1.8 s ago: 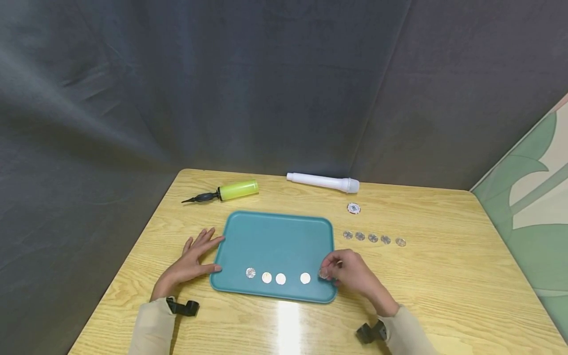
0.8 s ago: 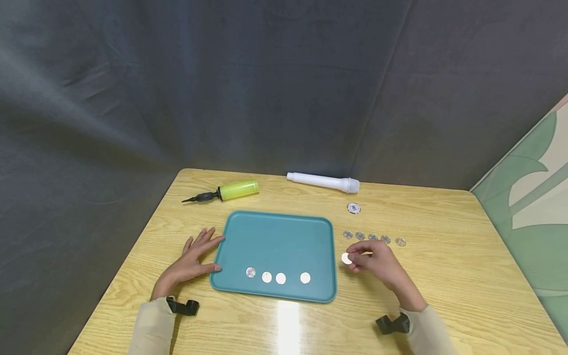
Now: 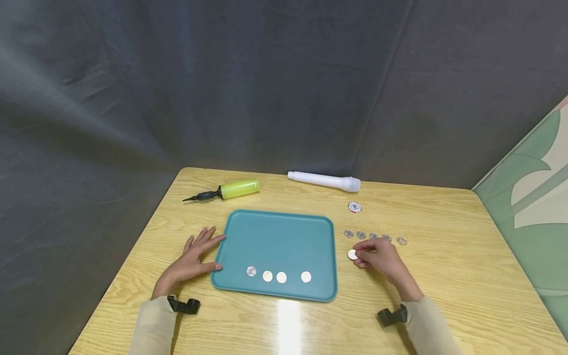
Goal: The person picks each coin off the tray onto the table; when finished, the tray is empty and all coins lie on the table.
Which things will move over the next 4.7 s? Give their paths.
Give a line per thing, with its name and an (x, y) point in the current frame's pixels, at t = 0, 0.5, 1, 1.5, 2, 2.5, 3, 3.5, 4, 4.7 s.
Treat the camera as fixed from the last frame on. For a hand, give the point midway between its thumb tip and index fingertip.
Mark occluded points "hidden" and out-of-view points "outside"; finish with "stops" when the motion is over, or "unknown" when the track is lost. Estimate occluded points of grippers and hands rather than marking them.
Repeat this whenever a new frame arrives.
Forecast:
right hand: (361, 253) (361, 253) (361, 253) (361, 250) (356, 244) (328, 256) (312, 272) (306, 277) stops

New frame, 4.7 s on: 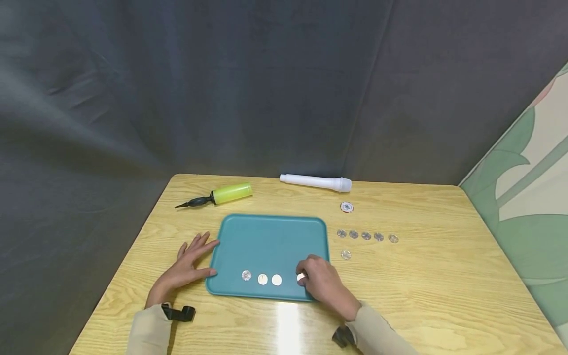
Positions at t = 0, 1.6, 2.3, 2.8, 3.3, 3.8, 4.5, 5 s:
silver coin: (301, 277) (318, 267) (344, 256) (361, 255) stops
right hand: (304, 279) (325, 263) (353, 253) (371, 253) stops

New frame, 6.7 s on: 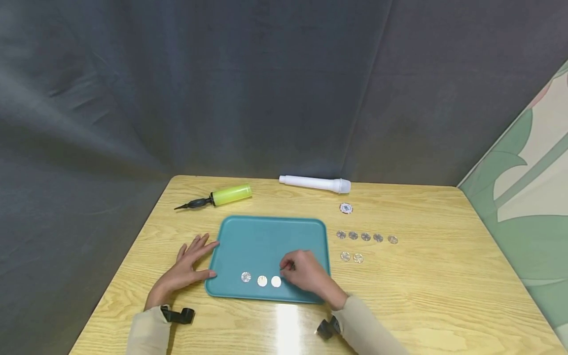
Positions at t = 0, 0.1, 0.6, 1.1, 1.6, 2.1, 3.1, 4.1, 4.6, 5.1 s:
silver coin: (276, 282) (276, 282) (276, 281) (275, 281) (276, 281) (277, 281) (292, 271) (339, 251) (357, 249) (370, 252)
right hand: (287, 273) (286, 274) (277, 281) (279, 281) (278, 282) (281, 282) (297, 267) (347, 246) (365, 245) (379, 249)

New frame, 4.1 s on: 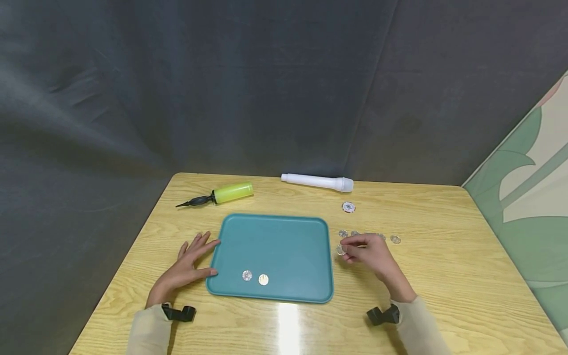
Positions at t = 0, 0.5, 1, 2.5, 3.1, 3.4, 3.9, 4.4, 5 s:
silver coin: (341, 250) (359, 248) (372, 252) (374, 258) stops
right hand: (349, 246) (367, 245) (382, 249) (384, 258) (384, 256) (376, 253) (352, 248) (327, 251) (299, 261)

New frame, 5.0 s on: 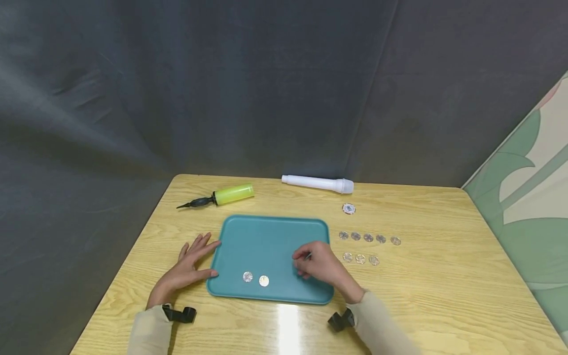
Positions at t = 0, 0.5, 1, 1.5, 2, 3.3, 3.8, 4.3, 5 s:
right hand: (300, 262) (284, 272) (275, 278) (269, 282) (268, 282) (264, 284) (262, 282) (268, 284) (271, 285)

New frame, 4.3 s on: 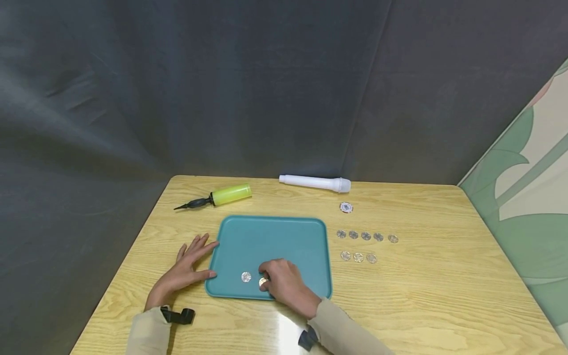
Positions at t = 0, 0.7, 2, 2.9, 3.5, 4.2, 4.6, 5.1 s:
silver coin: (264, 282) (267, 280) (289, 268) (324, 253) (349, 249) (376, 251) (388, 255) (387, 258)
right hand: (266, 284) (269, 284) (294, 265) (331, 250) (358, 246) (385, 248) (396, 253) (397, 257)

